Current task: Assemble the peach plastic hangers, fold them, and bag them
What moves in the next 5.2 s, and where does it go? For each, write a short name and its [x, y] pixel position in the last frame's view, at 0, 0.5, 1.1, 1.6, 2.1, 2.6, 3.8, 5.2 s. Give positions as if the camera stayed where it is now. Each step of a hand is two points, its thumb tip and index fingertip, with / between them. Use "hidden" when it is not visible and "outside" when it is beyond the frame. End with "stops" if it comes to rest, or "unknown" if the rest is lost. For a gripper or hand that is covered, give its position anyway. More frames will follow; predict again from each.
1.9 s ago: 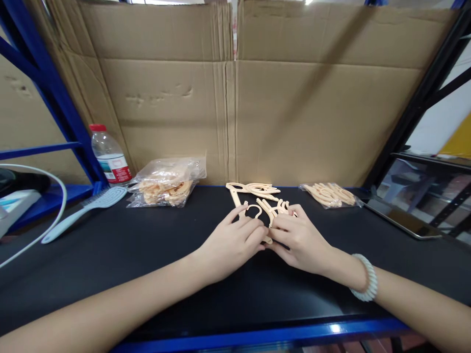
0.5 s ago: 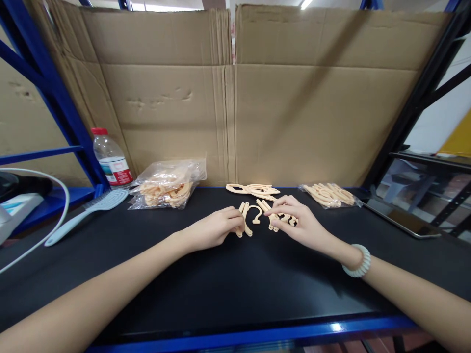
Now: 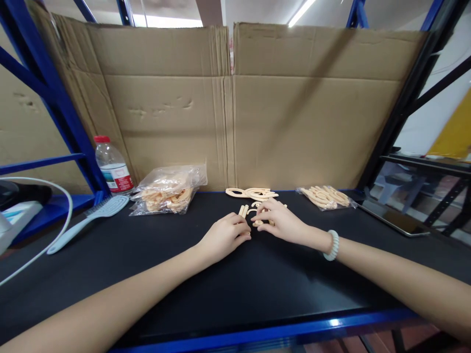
peach curved hanger arm: [241, 213] [230, 208] stops
peach folding hanger: [259, 191] [259, 191] [259, 191] [259, 191] [260, 191] [261, 187] [249, 240] [248, 221]
left hand: [250, 236]/[252, 235] [239, 226]/[239, 227] [240, 225]/[241, 225] [242, 229]/[242, 223] [232, 207]/[234, 208] [226, 203]/[229, 205] [262, 230]/[261, 237] [235, 197]/[236, 201]
right hand: [256, 228]/[252, 224] [268, 221]/[259, 207] [285, 216]/[279, 208] [282, 201]/[278, 200] [272, 197]/[267, 189] [268, 191]/[266, 182] [272, 217]/[264, 208] [276, 209]/[279, 213]

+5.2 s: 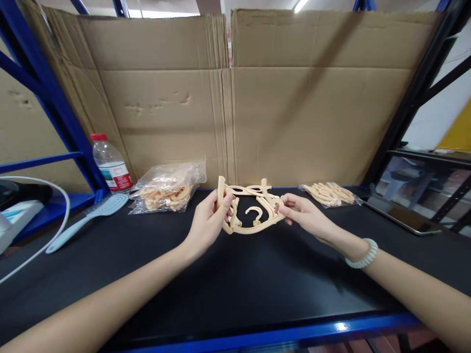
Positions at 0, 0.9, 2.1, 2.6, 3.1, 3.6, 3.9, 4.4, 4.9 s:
peach folding hanger: [247, 221] [244, 245] [243, 271] [237, 247] [242, 235] [243, 241] [254, 236] [250, 232] [241, 227]
small peach hanger extension: [266, 191] [288, 201] [303, 244] [328, 179] [299, 207] [295, 208] stops
peach curved hanger arm: hidden hidden hidden hidden hidden [250, 245] [265, 236] [284, 218] [279, 204]
left hand: [234, 195]/[235, 200] [260, 233]/[264, 229] [264, 239]/[255, 258] [257, 221]/[261, 230] [247, 216]/[251, 209] [246, 215]/[253, 208] [260, 223]/[260, 235] [247, 212]/[252, 219] [236, 213]/[243, 219]
right hand: [277, 207]/[280, 211] [270, 223]/[273, 218] [279, 236]/[269, 247] [308, 182]/[300, 185] [298, 201]/[294, 196] [257, 268]/[249, 270] [263, 250]/[261, 254] [270, 236]/[269, 246] [282, 212]/[275, 217]

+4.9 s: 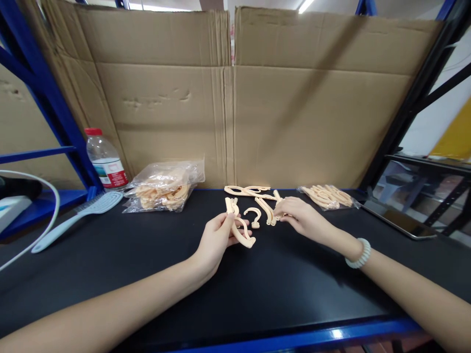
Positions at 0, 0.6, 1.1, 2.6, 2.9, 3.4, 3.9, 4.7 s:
peach folding hanger: [240, 228] [241, 230] [248, 236] [243, 248] [242, 253] [234, 265] [222, 241] [240, 237]
small peach hanger extension: hidden hidden hidden [287, 250] [290, 257] [268, 240] [291, 200] [285, 207]
peach hanger hook: [242, 224] [244, 226] [254, 232] [245, 262] [242, 271] [242, 275] [232, 227] [251, 223]
left hand: [235, 214]/[243, 220] [237, 214]/[244, 220] [253, 221]/[254, 230] [250, 233]/[253, 227] [244, 239]/[248, 245] [250, 237]/[246, 245] [236, 211]/[237, 224] [234, 203]/[234, 215]
right hand: [282, 214]/[275, 219] [284, 216]/[273, 223] [265, 255]/[255, 256] [265, 227]/[261, 234] [262, 235]/[262, 248] [264, 241]/[274, 257] [293, 195]/[290, 195] [291, 206]/[278, 204]

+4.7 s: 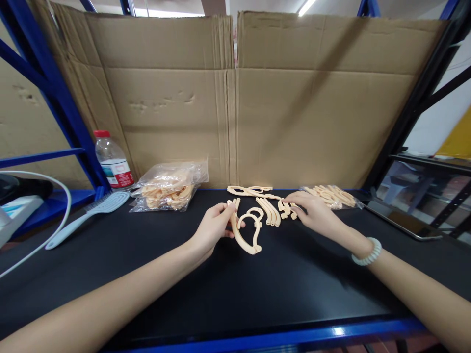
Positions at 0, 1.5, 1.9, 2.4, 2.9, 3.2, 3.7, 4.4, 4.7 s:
peach folding hanger: [243, 235] [247, 228] [222, 206] [229, 215] [228, 207] stops
peach hanger hook: [254, 223] [273, 240] [286, 214] [280, 213] [255, 215] [251, 211] [255, 207] stops
left hand: [238, 203]/[237, 214] [264, 248]/[257, 252] [238, 218]/[238, 219] [231, 220]/[234, 219] [239, 229]/[244, 223] [240, 227]/[243, 225] [239, 225]/[242, 223] stops
right hand: [293, 206]/[281, 204] [266, 255]/[271, 256] [276, 216]/[277, 220] [273, 220]/[273, 217] [254, 229]/[251, 227] [249, 220]/[246, 221] [298, 194]/[294, 192] [288, 216]/[284, 212] [291, 208]/[288, 206]

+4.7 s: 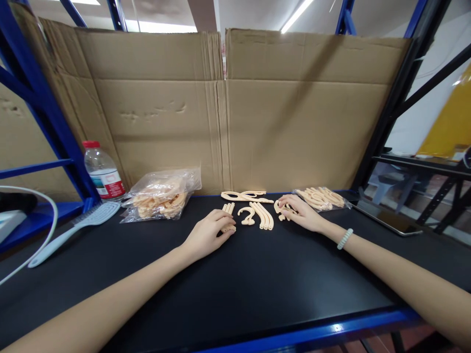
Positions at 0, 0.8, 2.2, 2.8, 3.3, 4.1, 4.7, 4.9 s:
peach folding hanger: [252, 194] [252, 194] [249, 245] [239, 230] [240, 232] [238, 265] [238, 275] [237, 275]
small peach hanger extension: hidden hidden hidden hidden [266, 197] [282, 225] [294, 258] [296, 263]
left hand: [233, 230]/[236, 226] [242, 244]/[250, 241] [253, 241]/[253, 237] [232, 209]/[229, 204] [233, 214]/[232, 213] [256, 243]/[254, 254] [254, 246]/[252, 263] [256, 245]/[254, 262]
right hand: [282, 211]/[280, 210] [260, 201]/[258, 199] [266, 238]/[263, 252] [261, 231]/[255, 217] [267, 215]/[273, 218] [263, 232]/[261, 230] [268, 251]/[259, 257] [269, 252]/[257, 255]

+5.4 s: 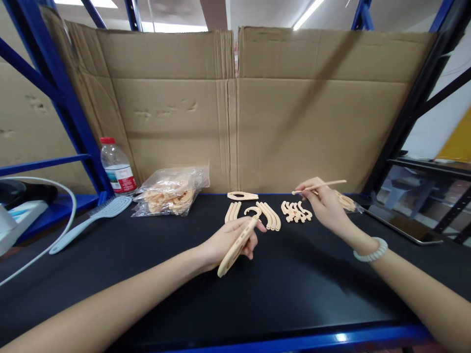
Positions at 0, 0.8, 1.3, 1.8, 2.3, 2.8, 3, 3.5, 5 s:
peach folding hanger: [238, 246] [244, 245] [249, 240] [251, 233] [249, 234] [244, 235] [244, 235] [245, 233] [247, 238]
small peach hanger extension: [321, 185] [297, 211] [297, 211] hidden hidden hidden hidden hidden hidden
peach curved hanger arm: hidden [255, 248] [262, 241] [283, 221] [283, 221] [284, 217] [288, 202] [283, 219] [275, 214]
left hand: [258, 223]/[264, 232] [249, 229]/[255, 214] [243, 209]/[257, 218] [249, 217]/[252, 228] [245, 218]/[248, 228] [243, 221]/[245, 232] [244, 221]/[246, 232] [243, 220]/[244, 231] [250, 221]/[251, 234]
right hand: [303, 189]/[296, 191] [282, 214]/[276, 203] [262, 259]/[259, 257] [271, 236]/[271, 242] [271, 238]/[272, 248] [274, 232]/[274, 238] [284, 216]/[280, 220] [289, 219]/[281, 222] [275, 228]/[263, 224]

